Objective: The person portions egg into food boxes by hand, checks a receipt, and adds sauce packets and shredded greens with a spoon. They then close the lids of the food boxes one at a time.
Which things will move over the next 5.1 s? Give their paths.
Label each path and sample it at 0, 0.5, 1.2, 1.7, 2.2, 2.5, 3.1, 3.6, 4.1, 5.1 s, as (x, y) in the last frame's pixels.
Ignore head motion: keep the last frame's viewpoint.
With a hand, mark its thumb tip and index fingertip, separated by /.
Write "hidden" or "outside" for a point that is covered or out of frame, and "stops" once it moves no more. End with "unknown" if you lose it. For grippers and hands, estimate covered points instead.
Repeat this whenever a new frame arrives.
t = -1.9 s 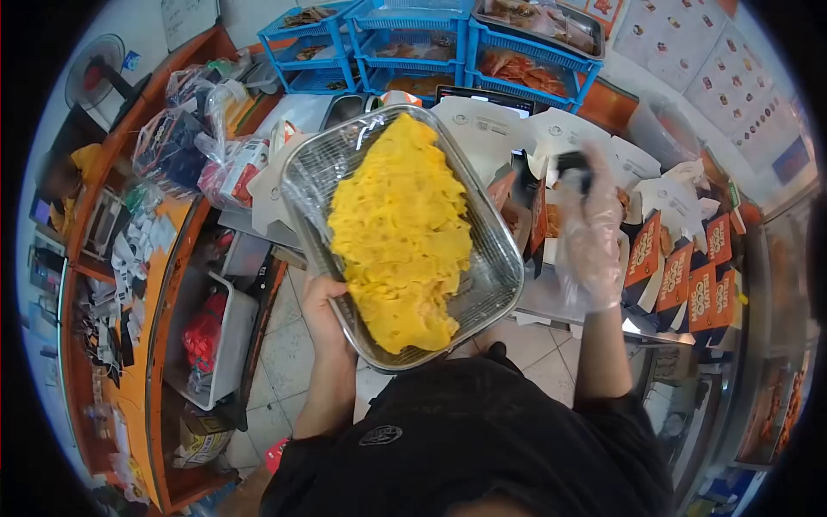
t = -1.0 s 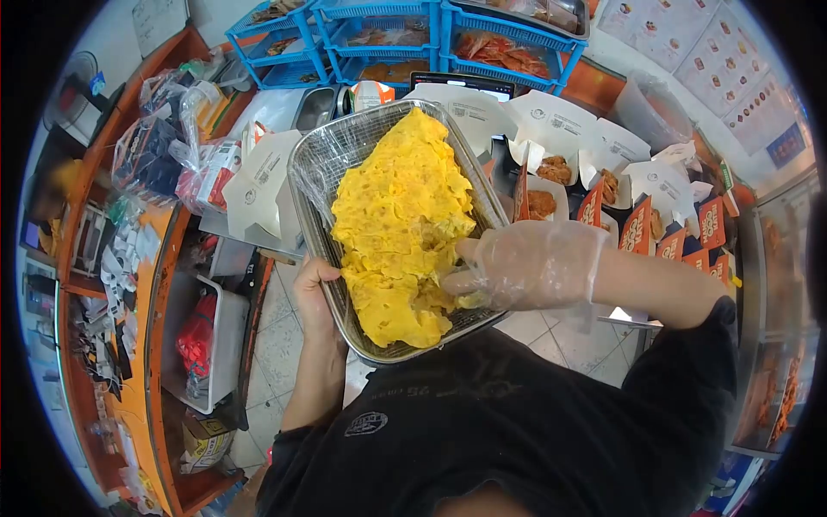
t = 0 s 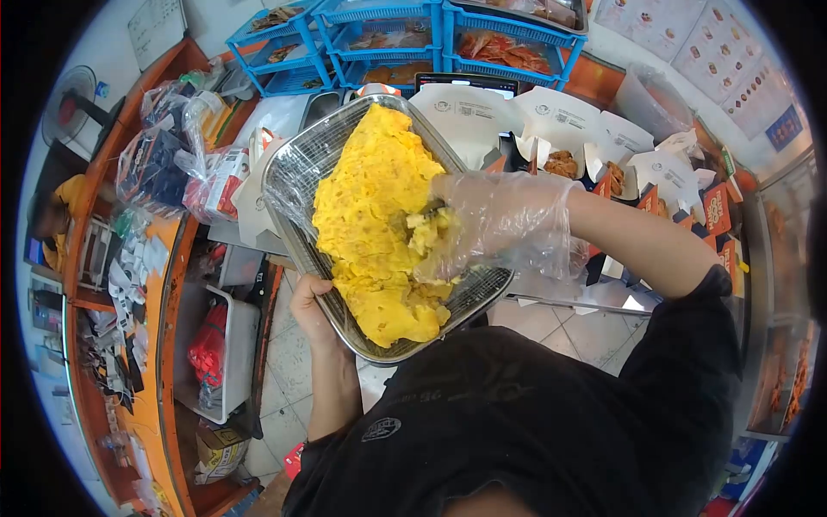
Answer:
metal tray of scrambled egg: (384, 227) (364, 232) (315, 232) (345, 219) (433, 192) (464, 182) (405, 171) (405, 169) (437, 183) (470, 162)
small black scoop: (433, 220) (409, 210) (473, 180) (513, 162) (478, 209) (507, 187) (627, 113) (506, 114) (470, 210) (676, 102)
left hand: (326, 281)/(332, 238) (291, 287)/(304, 248) (254, 293)/(264, 251) (289, 275)/(292, 236) (368, 231)/(383, 187) (395, 219)/(413, 185) (333, 218)/(350, 181) (347, 212)/(351, 176) (373, 219)/(390, 183) (395, 190)/(419, 161)
right hand: (444, 274)/(453, 218) (406, 259)/(438, 212) (485, 212)/(524, 190) (507, 183)/(511, 147) (504, 250)/(482, 216) (526, 197)/(507, 175) (613, 113)/(640, 105) (519, 139)/(503, 82) (506, 233)/(474, 210) (669, 103)/(666, 89)

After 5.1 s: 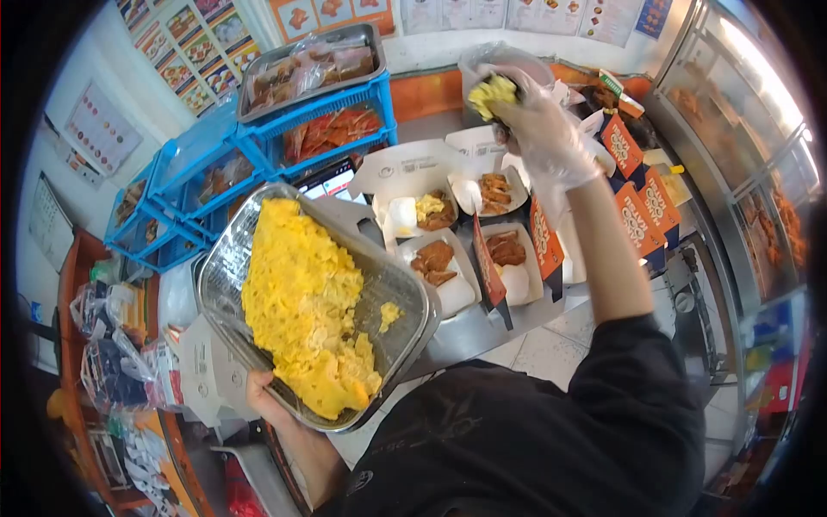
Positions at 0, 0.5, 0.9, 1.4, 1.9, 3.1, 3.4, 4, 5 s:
metal tray of scrambled egg: (317, 308) (299, 315) (296, 347) (350, 388) (428, 359) (550, 263) (546, 267) (543, 265) (524, 266)
small black scoop: (498, 98) (401, 200) (331, 286) hidden hidden (518, 238) (526, 227) (547, 207) (567, 128)
left hand: (267, 376)/(274, 334) (263, 387)/(268, 390) (272, 403)/(261, 363) (305, 442)/(310, 399) (412, 444)/(396, 386) (541, 336)/(514, 289) (532, 337)/(512, 294) (525, 337)/(511, 294) (524, 338)/(495, 304)
right hand: (486, 109)/(480, 88) (489, 151)/(500, 119) (347, 333)/(298, 315) (413, 413)/(397, 401) (508, 347)/(503, 345) (605, 262)/(578, 238) (611, 260)/(595, 237) (622, 186)/(600, 209) (586, 143)/(579, 123)

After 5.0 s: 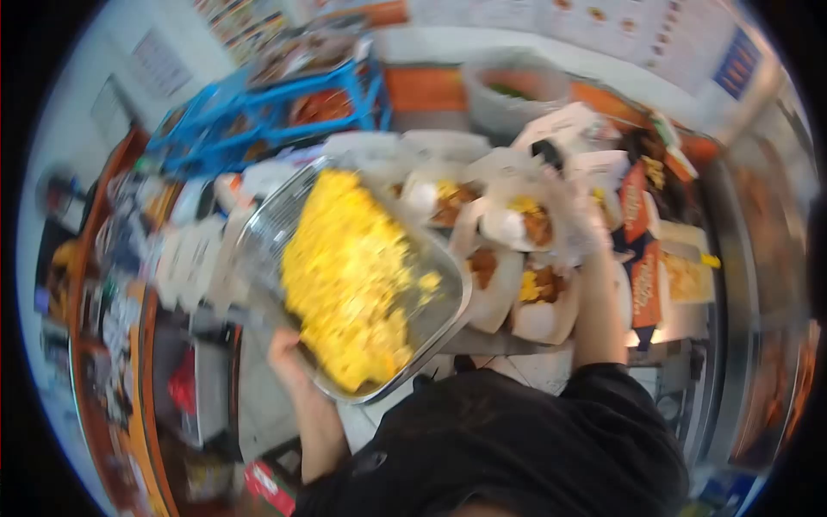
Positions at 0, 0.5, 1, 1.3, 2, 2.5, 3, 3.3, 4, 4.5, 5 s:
metal tray of scrambled egg: (351, 278) (332, 301) (350, 305) (410, 271) (404, 266) (370, 288) (291, 424) (262, 440) (172, 350) (154, 297) (148, 283)
small black scoop: (547, 155) (378, 341) (380, 342) (381, 343) (383, 344) (383, 344) (311, 357) (274, 362) (222, 367) (254, 219) (244, 242)
left hand: (294, 333)/(306, 297) (282, 350)/(293, 314) (297, 376)/(311, 326) (387, 345)/(384, 301) (373, 337)/(373, 294) (343, 368)/(330, 329) (291, 489)/(278, 453) (258, 483)/(253, 456) (162, 384)/(164, 361) (133, 322)/(140, 302) (132, 301)/(139, 290)
right hand: (542, 175)/(546, 149) (375, 384)/(317, 352) (410, 414)/(393, 409) (442, 358)/(433, 346) (600, 162)/(598, 151) (585, 113)/(569, 76) (352, 487)/(326, 461) (277, 485)/(273, 472) (173, 378)/(173, 369) (174, 251)/(177, 235) (169, 261)/(177, 242)

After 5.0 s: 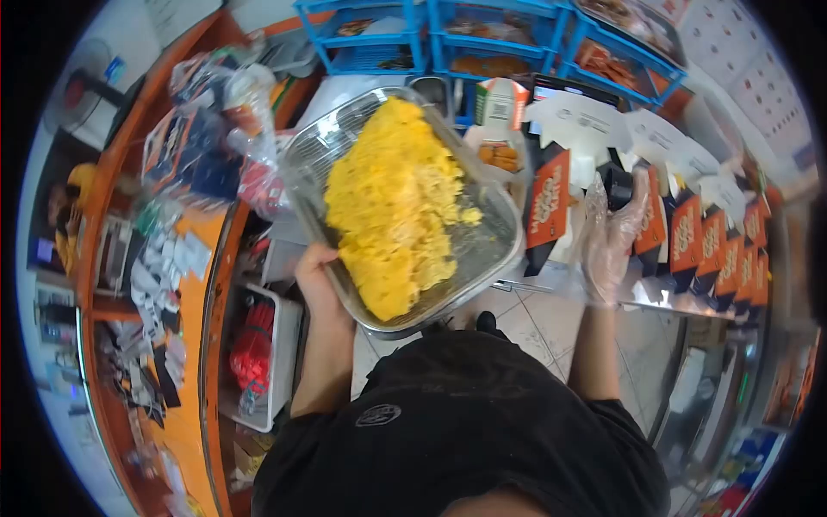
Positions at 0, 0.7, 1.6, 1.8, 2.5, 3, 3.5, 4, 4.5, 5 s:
metal tray of scrambled egg: (399, 209) (393, 228) (392, 238) (393, 241) (378, 247) (379, 248) (377, 246) (370, 239) (363, 233) (349, 234)
small black scoop: (615, 186) (423, 289) (437, 274) (431, 283) (436, 265) (424, 240) (430, 305) (426, 223) (419, 222) (439, 152)
left hand: (332, 248)/(346, 221) (341, 275)/(341, 235) (345, 289)/(345, 247) (345, 292)/(345, 250) (329, 302)/(334, 261) (336, 305)/(333, 260) (326, 298)/(331, 258) (317, 296)/(325, 250) (308, 283)/(321, 242) (290, 285)/(304, 244)
right hand: (594, 186)/(621, 164) (428, 338)/(397, 311) (434, 337)/(442, 282) (434, 330)/(439, 284) (452, 291)/(430, 252) (430, 270)/(436, 234) (431, 360)/(426, 303) (418, 249)/(422, 230) (382, 229)/(415, 213) (432, 190)/(431, 177)

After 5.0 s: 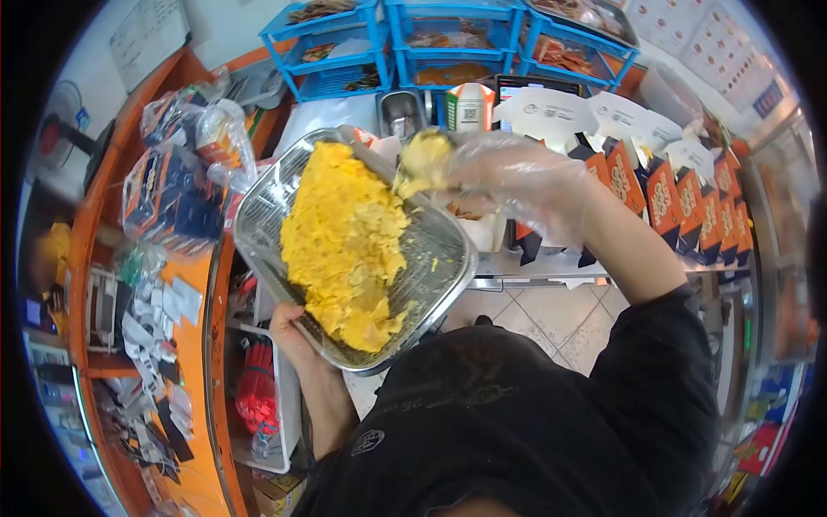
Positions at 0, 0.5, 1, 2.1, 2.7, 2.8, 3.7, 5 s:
metal tray of scrambled egg: (350, 248) (313, 248) (323, 245) (430, 351) (639, 284) (663, 263) (647, 76) (627, 98)
small black scoop: (425, 158) (483, 186) (383, 237) (490, 328) (490, 328) (490, 328) (490, 328) hidden
left hand: (298, 308)/(306, 266) (259, 308)/(263, 268) (274, 306)/(280, 268) (488, 417)/(455, 390) (658, 352)/(647, 311) (681, 320)/(671, 280) (678, 289)/(673, 286) (690, 278)/(687, 274)
right hand: (438, 185)/(428, 178) (473, 191)/(493, 166) (379, 256)/(378, 223) (614, 254)/(609, 251) (703, 242)/(687, 222) (717, 238)/(703, 220) (671, 95)/(667, 97) (649, 102)/(647, 101)

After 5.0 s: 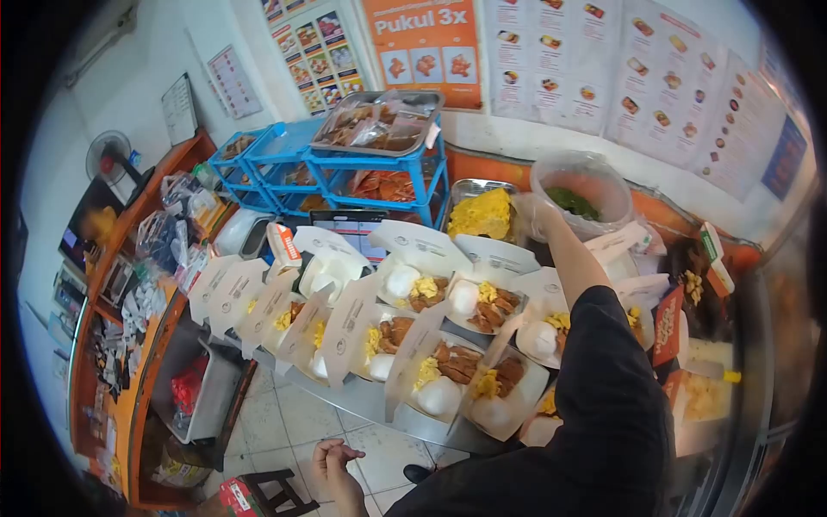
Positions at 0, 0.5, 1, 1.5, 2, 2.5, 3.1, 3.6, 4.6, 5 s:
metal tray of scrambled egg: (485, 215) (514, 233) (514, 233) hidden hidden hidden hidden hidden hidden hidden
left hand: (332, 447)/(340, 443) outside outside unknown
right hand: (514, 216)/(516, 215) (719, 395)/(693, 383) unknown

